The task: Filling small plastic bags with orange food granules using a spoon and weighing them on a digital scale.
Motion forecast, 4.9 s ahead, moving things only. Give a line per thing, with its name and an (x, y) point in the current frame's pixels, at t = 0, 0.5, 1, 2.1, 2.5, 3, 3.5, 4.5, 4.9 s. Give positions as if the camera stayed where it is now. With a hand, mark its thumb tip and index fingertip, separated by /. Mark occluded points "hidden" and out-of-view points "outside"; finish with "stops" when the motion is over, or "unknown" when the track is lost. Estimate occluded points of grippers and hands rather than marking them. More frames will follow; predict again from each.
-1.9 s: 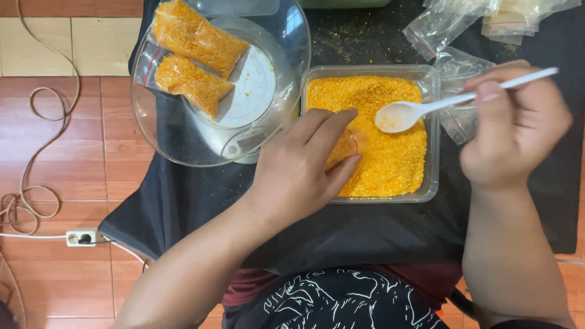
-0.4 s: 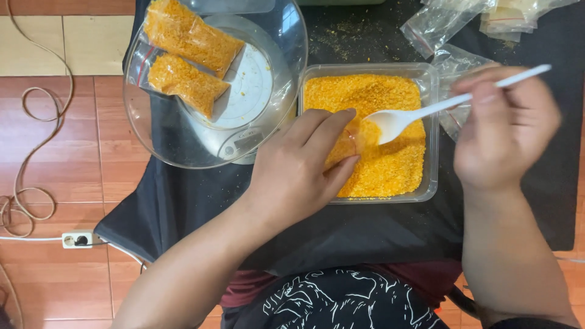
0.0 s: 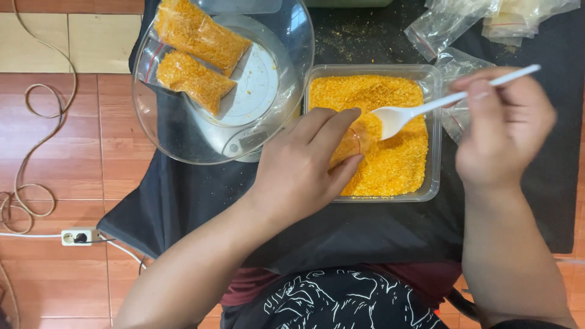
white plastic spoon: (437, 103) (452, 109) (461, 100) (434, 104) (432, 102) (435, 104) (446, 108) (453, 104) (443, 106)
right hand: (476, 82)/(460, 81) (500, 95)/(483, 91) (513, 85)/(495, 86) (461, 84)/(446, 86) (460, 82)/(444, 86) (465, 83)/(451, 86) (486, 91)/(467, 91) (499, 87)/(488, 87) (481, 86)/(464, 89)

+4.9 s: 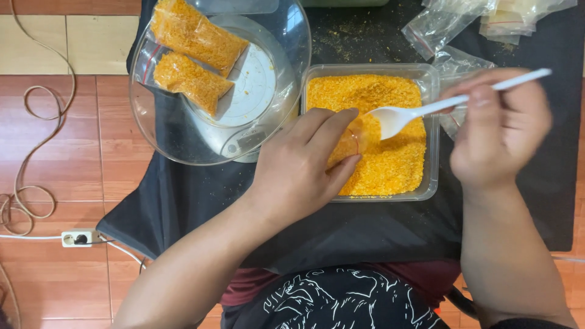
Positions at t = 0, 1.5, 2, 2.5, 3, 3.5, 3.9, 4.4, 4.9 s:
white plastic spoon: (441, 105) (434, 102) (429, 106) (444, 108) (455, 102) (456, 96) (449, 101) (431, 104) (435, 112)
right hand: (478, 85)/(462, 88) (459, 84)/(446, 89) (456, 87)/(440, 91) (490, 90)/(473, 89) (508, 83)/(494, 79) (501, 81)/(487, 78) (490, 79)/(475, 81) (456, 87)/(443, 88) (466, 95)/(446, 96)

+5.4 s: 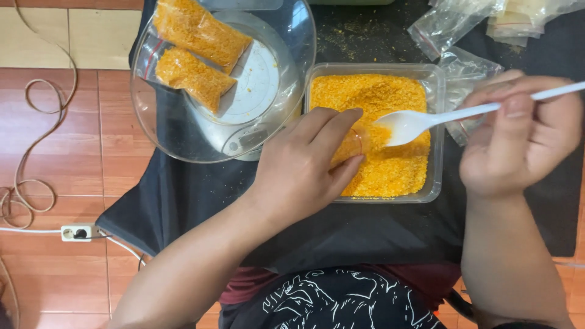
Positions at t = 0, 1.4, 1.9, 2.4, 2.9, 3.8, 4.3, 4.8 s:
white plastic spoon: (461, 113) (439, 110) (433, 110) (442, 108) (457, 102) (465, 104) (459, 98) (458, 103)
right hand: (516, 97)/(496, 97) (464, 92)/(452, 96) (457, 93)/(439, 97) (476, 91)/(457, 92) (505, 90)/(490, 86) (516, 91)/(500, 89) (505, 84)/(487, 85) (501, 88)/(483, 87)

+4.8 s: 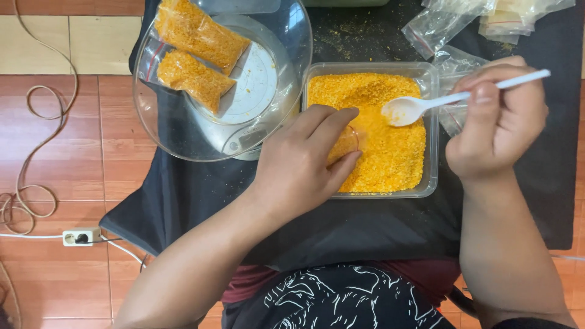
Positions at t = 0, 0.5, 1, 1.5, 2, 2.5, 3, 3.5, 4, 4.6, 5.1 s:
white plastic spoon: (448, 100) (453, 99) (446, 99) (425, 109) (434, 110) (429, 106) (442, 106) (425, 121) (421, 120) (435, 113) (429, 118)
small zip bag with orange granules: (344, 143) (344, 143) (345, 143) (346, 145) (352, 145) (348, 141) (350, 141) (356, 134) (352, 139) (347, 141) (346, 143)
left hand: (352, 148)/(352, 112) (352, 149)/(353, 114) (354, 151)/(353, 115) (356, 151)/(355, 116) (363, 151)/(362, 116) (360, 146)/(358, 113) (360, 146)/(359, 112) (366, 140)/(364, 111) (362, 145)/(361, 113) (359, 149)/(359, 115) (356, 149)/(356, 117)
right hand: (488, 85)/(471, 84) (491, 82)/(470, 86) (478, 86)/(460, 91) (440, 99)/(423, 103) (451, 100)/(427, 103) (432, 99)/(427, 98) (457, 96)/(458, 90) (424, 122)/(419, 116) (416, 120)/(416, 112) (441, 105)/(430, 96) (430, 111)/(425, 98)

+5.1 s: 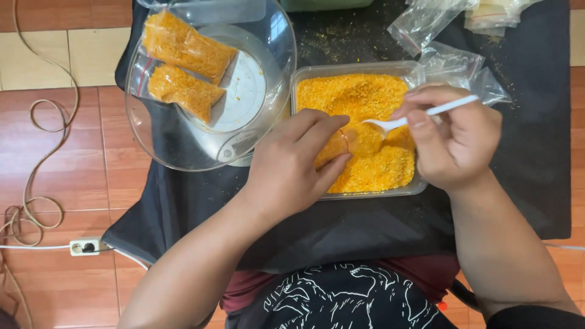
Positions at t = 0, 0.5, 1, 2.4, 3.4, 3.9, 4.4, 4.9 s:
white plastic spoon: (413, 118) (406, 114) (406, 116) (416, 114) (407, 114) (422, 109) (437, 101) (442, 104)
right hand: (413, 111)/(409, 99) (403, 108)/(402, 95) (404, 107)/(404, 94) (414, 110)/(417, 90) (405, 108)/(410, 89) (426, 95)/(429, 81) (449, 86)/(458, 70) (454, 88)/(459, 72)

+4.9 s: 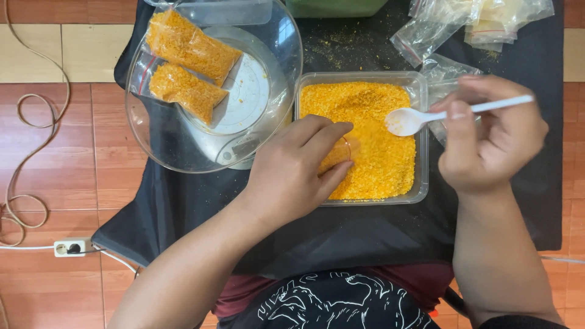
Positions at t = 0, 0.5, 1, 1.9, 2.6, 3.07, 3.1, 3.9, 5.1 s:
white plastic spoon: (446, 114) (445, 116) (448, 116) (411, 125) (428, 125) (412, 125) (414, 124) (444, 115) (437, 112)
right hand: (458, 99)/(463, 83) (458, 104)/(465, 92) (468, 103)/(480, 85) (408, 118)/(412, 98) (433, 118)/(438, 95) (413, 115)/(414, 96) (412, 118)/(412, 99) (456, 99)/(461, 84) (444, 97)/(449, 84)

